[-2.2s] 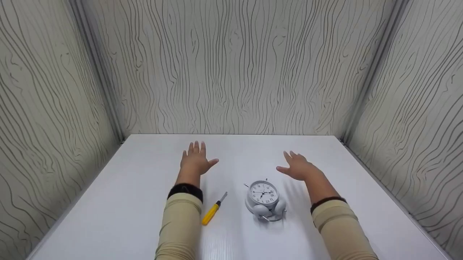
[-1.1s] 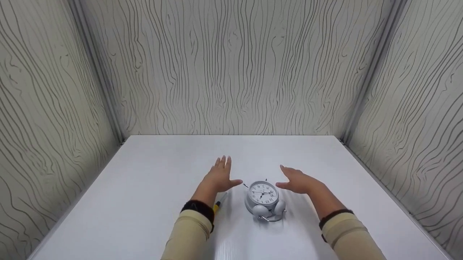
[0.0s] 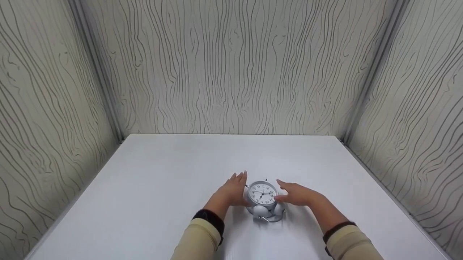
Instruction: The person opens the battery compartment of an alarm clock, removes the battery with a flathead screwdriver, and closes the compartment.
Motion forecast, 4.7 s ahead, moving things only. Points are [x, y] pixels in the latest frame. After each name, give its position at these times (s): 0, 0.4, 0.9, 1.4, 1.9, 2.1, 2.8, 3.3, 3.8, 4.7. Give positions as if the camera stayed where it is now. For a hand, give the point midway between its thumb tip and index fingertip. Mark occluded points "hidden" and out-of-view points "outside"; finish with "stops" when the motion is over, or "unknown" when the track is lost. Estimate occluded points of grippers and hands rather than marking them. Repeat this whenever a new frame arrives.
white twin-bell alarm clock: [263, 199] [263, 199] [264, 199] [264, 199] [264, 199] [264, 200] [263, 195] [261, 192] [261, 187] [262, 182]
right hand: [281, 196] [280, 206] [281, 211] [281, 215] [282, 216] [282, 216] [281, 210] [280, 207] [280, 203] [281, 198]

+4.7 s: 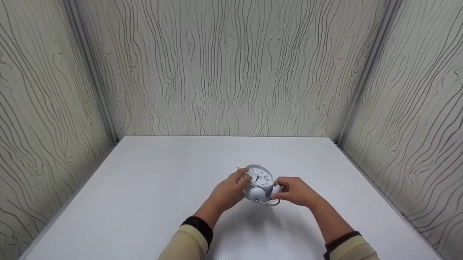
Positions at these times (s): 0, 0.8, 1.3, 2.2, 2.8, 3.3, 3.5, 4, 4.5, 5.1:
white twin-bell alarm clock: [258, 183] [259, 182] [262, 181] [262, 179] [263, 182] [261, 186] [261, 187] [257, 194] [255, 200] [252, 208]
black battery cover: hidden hidden hidden hidden hidden [265, 200] [263, 201] [259, 209] [256, 213] [253, 216]
left hand: [254, 190] [252, 191] [255, 191] [255, 189] [258, 191] [258, 188] [258, 188] [254, 193] [250, 199] [244, 207]
right hand: [277, 199] [282, 186] [281, 185] [276, 183] [277, 184] [274, 185] [273, 186] [269, 193] [267, 202] [265, 209]

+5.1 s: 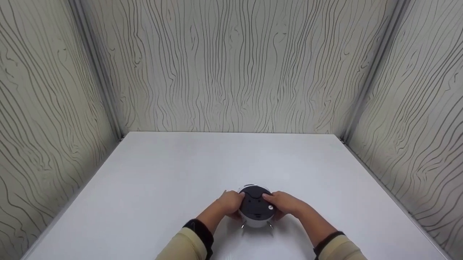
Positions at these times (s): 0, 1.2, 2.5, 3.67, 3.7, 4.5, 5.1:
right hand: [269, 206] [266, 206] [268, 205] [258, 213] [258, 214] [259, 213] [257, 218]

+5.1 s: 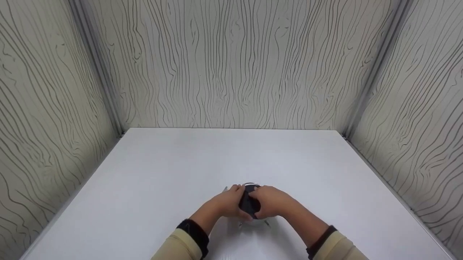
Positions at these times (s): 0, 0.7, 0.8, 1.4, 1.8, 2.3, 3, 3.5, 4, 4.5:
black battery cover: [252, 211] [252, 211] [252, 211] [253, 209] [253, 209] [252, 206] [265, 192] [275, 188] [280, 193] [279, 199]
right hand: [258, 214] [260, 215] [260, 215] [260, 212] [263, 213] [264, 211] [277, 199] [286, 194] [290, 198] [290, 203]

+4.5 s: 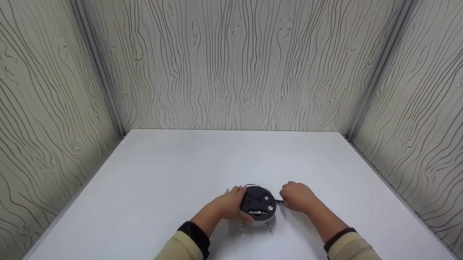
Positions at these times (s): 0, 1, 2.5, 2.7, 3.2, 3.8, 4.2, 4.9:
right hand: [292, 206] [283, 208] [285, 206] [286, 206] [287, 204] [274, 201] [270, 209] [270, 210]

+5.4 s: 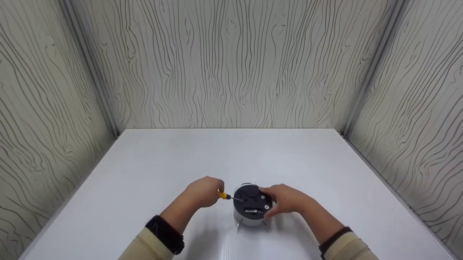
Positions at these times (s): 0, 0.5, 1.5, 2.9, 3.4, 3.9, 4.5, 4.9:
yellow-handled flathead screwdriver: [223, 196] [228, 199] hidden [223, 205] [221, 205] [220, 207] stops
left hand: [225, 203] [230, 205] [239, 207] [224, 213] [222, 213] [221, 217] stops

